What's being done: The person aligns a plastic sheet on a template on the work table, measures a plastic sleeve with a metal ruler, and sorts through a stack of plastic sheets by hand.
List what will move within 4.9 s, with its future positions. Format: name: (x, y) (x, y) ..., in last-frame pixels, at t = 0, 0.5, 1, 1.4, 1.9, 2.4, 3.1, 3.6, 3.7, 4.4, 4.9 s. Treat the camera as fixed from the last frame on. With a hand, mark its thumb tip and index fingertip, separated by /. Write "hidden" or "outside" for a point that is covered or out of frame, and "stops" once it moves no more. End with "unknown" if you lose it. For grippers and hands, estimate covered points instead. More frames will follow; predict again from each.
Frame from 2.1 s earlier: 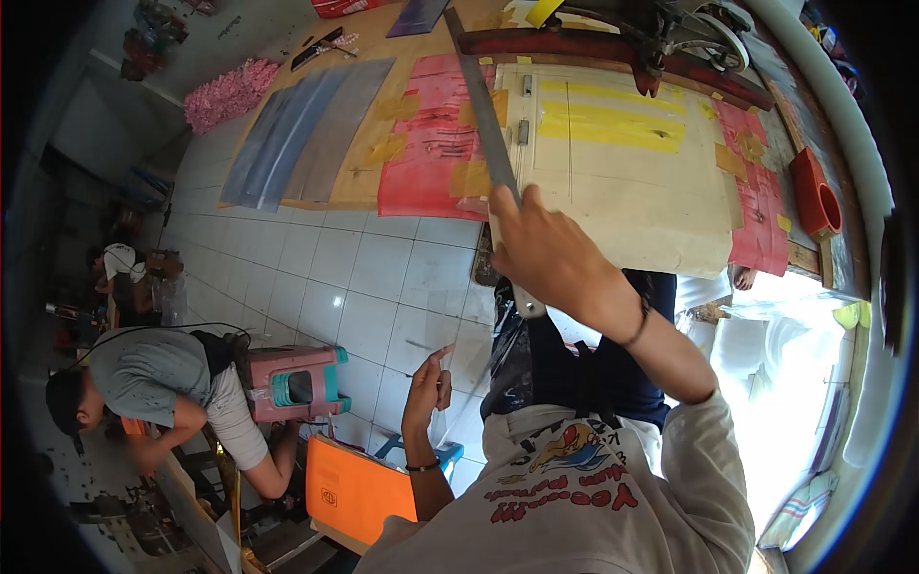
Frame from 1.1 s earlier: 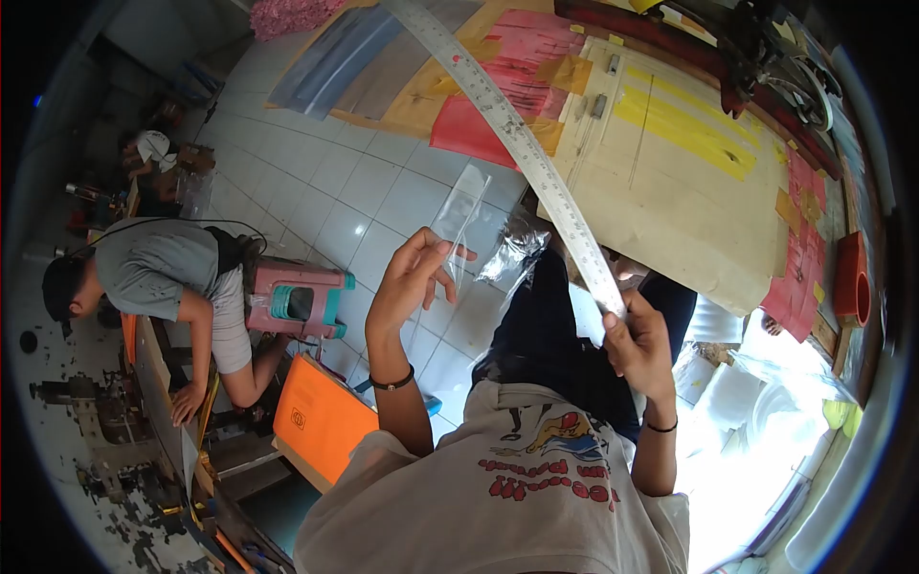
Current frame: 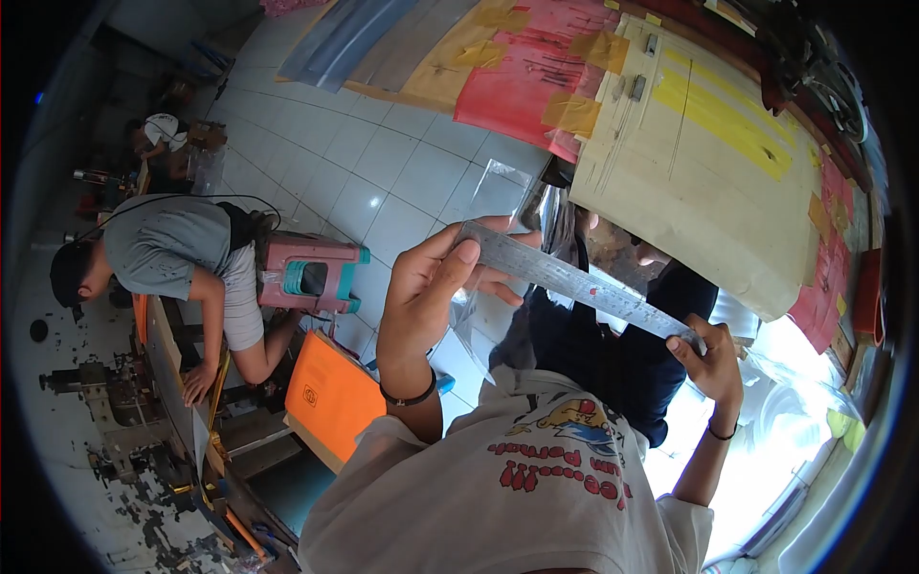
long metal ruler: (582, 287) (589, 283) (597, 283) (596, 278) (707, 162) (802, 128) (569, 355) (571, 367) stops
clear plastic sleeve: (503, 237) (526, 223) (538, 230) (537, 254) (637, 309) (667, 295) (643, 257) stops
left hand: (470, 241)/(507, 218) (488, 234)/(526, 224) (497, 231)/(534, 224) (511, 274)/(539, 229) (606, 330)/(638, 314) (538, 324)/(566, 330) (513, 296)/(540, 269) (512, 302)/(540, 274) (512, 300)/(540, 276) (522, 305)/(547, 280) (522, 305)/(547, 280)
right hand: (667, 340)/(680, 345) (668, 337)/(679, 342) (669, 338)/(676, 340) (674, 337)/(681, 346) (655, 310)/(671, 252) (758, 206)/(778, 212) (611, 455)/(638, 461) (603, 459)/(623, 462) (604, 456)/(623, 460) (606, 448)/(625, 444) (605, 444)/(623, 432)

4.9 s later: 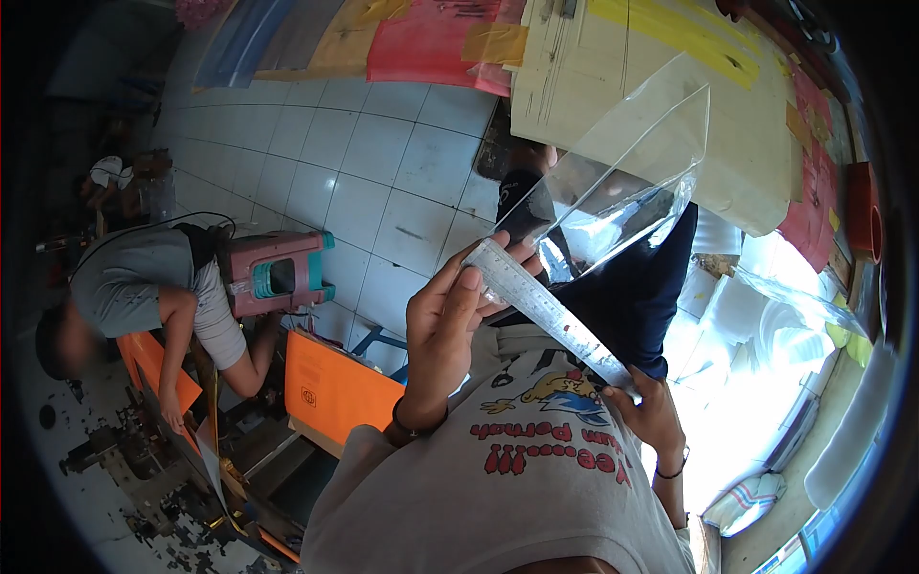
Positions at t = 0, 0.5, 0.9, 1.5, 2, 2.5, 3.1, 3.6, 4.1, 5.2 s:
long metal ruler: (553, 317) (553, 311) (544, 329) (574, 297) (595, 282) (762, 217) hidden outside (444, 30) outside
clear plastic sleeve: (613, 189) (617, 194) (614, 193) (612, 230) (601, 214) (603, 224) (695, 300) (678, 264) (496, 240) (561, 325)
left hand: (472, 269)/(498, 233) (448, 272)/(505, 232) (439, 256)/(504, 214) (462, 260)/(531, 225) (494, 317)/(538, 223) (499, 317)/(542, 302) (605, 332)/(621, 324) (562, 369)/(594, 301) (420, 220)/(443, 233) (533, 354)/(541, 342)
right hand: (604, 393)/(621, 376) (602, 395)/(618, 379) (597, 404)/(616, 384) (620, 386)/(631, 376) (644, 366)/(659, 359) (712, 325)/(708, 324) (774, 363)/(756, 354) (564, 188)/(540, 180) (415, 135)/(415, 109) (564, 366)/(542, 293)

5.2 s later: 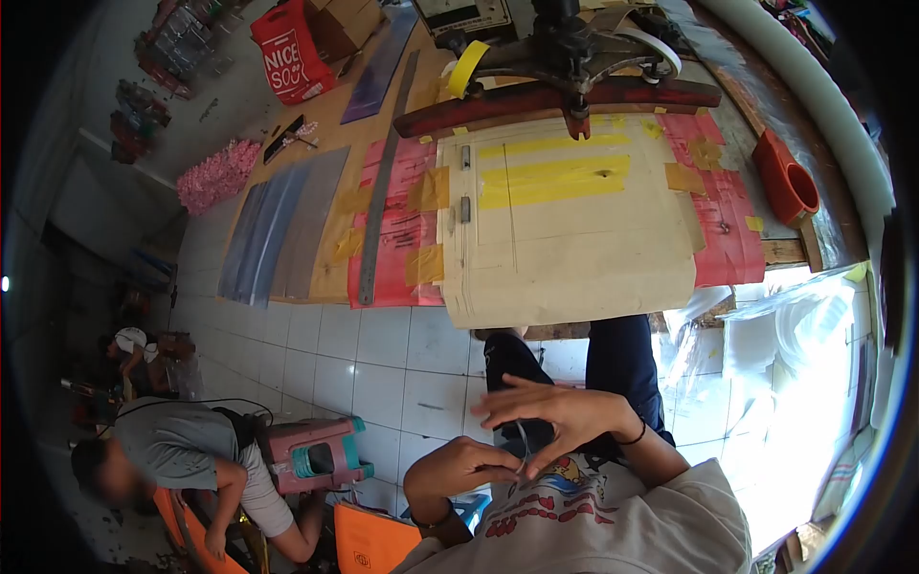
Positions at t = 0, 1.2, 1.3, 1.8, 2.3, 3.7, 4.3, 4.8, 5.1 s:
long metal ruler: (381, 184) (381, 184) (381, 184) (381, 184) (381, 184) (382, 158) (380, 150) (372, 165) (372, 165)
clear plastic sleeve: (523, 448) (709, 361) (708, 364) (696, 367) (696, 367) hidden hidden hidden hidden
left hand: (511, 474)/(519, 464) (544, 302)/(527, 234) (541, 299)/(527, 234) (537, 291)/(523, 233) (538, 290)/(509, 264) (399, 229)/(375, 202) (375, 188)/(369, 168) (310, 254)/(289, 243) (295, 245)/(296, 244)
right hand: (526, 474)/(492, 431) (729, 367)/(733, 363) (729, 368)/(736, 366) (653, 415)/(653, 417) (641, 295)/(630, 283) (598, 344)/(626, 294) (575, 338)/(601, 295) (581, 330)/(599, 300) (563, 333)/(578, 303)

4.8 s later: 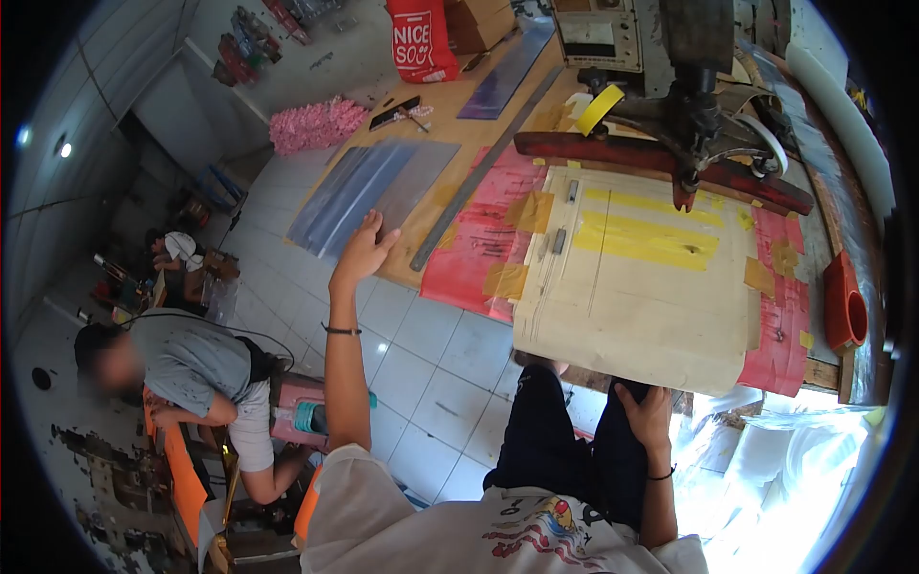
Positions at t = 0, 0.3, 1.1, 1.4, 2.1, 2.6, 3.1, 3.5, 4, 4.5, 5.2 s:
stack of bluish translucent plastic sheets: (370, 194) (371, 189) (375, 194) (375, 197) (370, 202) (370, 201) (370, 201) (374, 199) (364, 200) (368, 199) (340, 198)
left hand: (395, 231)/(377, 213) (382, 217)/(382, 216) (384, 235)/(386, 220) (390, 214)/(374, 201) (432, 167)/(421, 147) (424, 141)/(419, 140) (423, 129)/(418, 133) (463, 155)/(460, 144) (413, 121)/(428, 142) (443, 177)/(424, 156) (386, 180)/(372, 169)
right hand: (621, 388)/(647, 366) (604, 385)/(627, 362) (610, 387)/(637, 361) (612, 387)/(639, 363) (611, 384)/(635, 363) (628, 378)/(643, 365) (633, 382)/(639, 370) (638, 385)/(644, 371) (638, 379)/(645, 367) (636, 375)/(655, 361) (627, 374)/(647, 357)

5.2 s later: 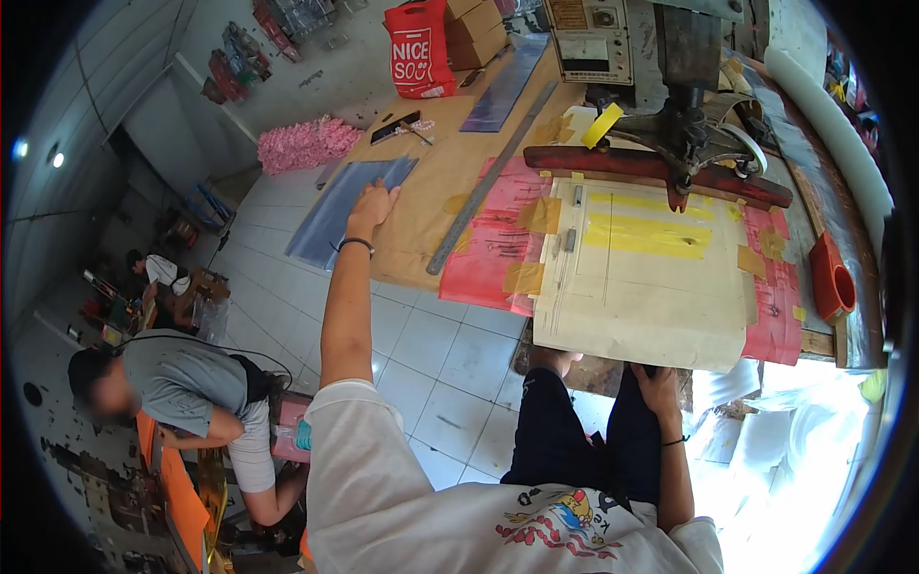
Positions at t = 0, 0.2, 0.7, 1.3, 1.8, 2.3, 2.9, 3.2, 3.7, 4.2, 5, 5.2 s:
stack of bluish translucent plastic sheets: (345, 211) (343, 208) (367, 224) (338, 213) (286, 167) (331, 159) (343, 161) (341, 159) (316, 178) (322, 178) (443, 89) (565, 63)
left hand: (394, 191)/(379, 181) (390, 184)/(382, 176) (408, 229)/(392, 220) (363, 192)/(357, 190) (151, 194)/(168, 187) (206, 186)/(215, 156) (304, 205)/(297, 199) (332, 236)/(332, 238) (293, 254)/(286, 256) (306, 268)/(302, 270) (465, 196)/(478, 201) (625, 193)/(614, 184)
right hand: (635, 365)/(652, 348) (635, 365)/(653, 350) (637, 365)/(656, 350) (646, 369)/(676, 346) (624, 360)/(638, 342) (442, 142)/(454, 118) (410, 163)/(417, 150) (418, 189)/(417, 174) (389, 218)/(402, 211) (397, 221)/(412, 211) (637, 115)/(653, 38) (641, 188)/(736, 107)

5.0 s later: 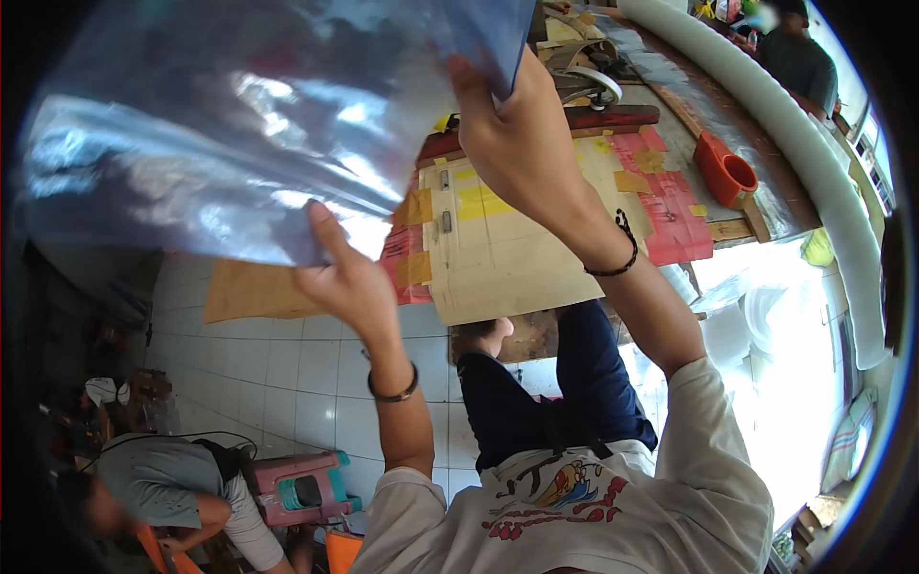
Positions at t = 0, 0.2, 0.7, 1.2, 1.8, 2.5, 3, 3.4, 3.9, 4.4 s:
stack of bluish translucent plastic sheets: (273, 122) (369, 65) (513, 72) (449, 98) (476, 101) (456, 119) (404, 153) (399, 172) (406, 160) (407, 152)
left hand: (318, 206)/(335, 208) (454, 155)/(448, 152) (501, 202)/(489, 188) (591, 242)/(489, 178) (513, 168)/(476, 123) (444, 119)/(418, 104) (399, 197)/(384, 188) (416, 214)/(379, 199) (428, 231)/(416, 226) (428, 233)/(415, 227)
right hand: (429, 83)/(435, 15) (464, 145)/(533, 42) (572, 205)/(615, 120) (510, 227)/(573, 115) (561, 168)/(560, 78) (524, 156)/(529, 114) (477, 185)/(470, 132) (485, 213)/(474, 161) (488, 198)/(477, 150) (494, 212)/(487, 157)

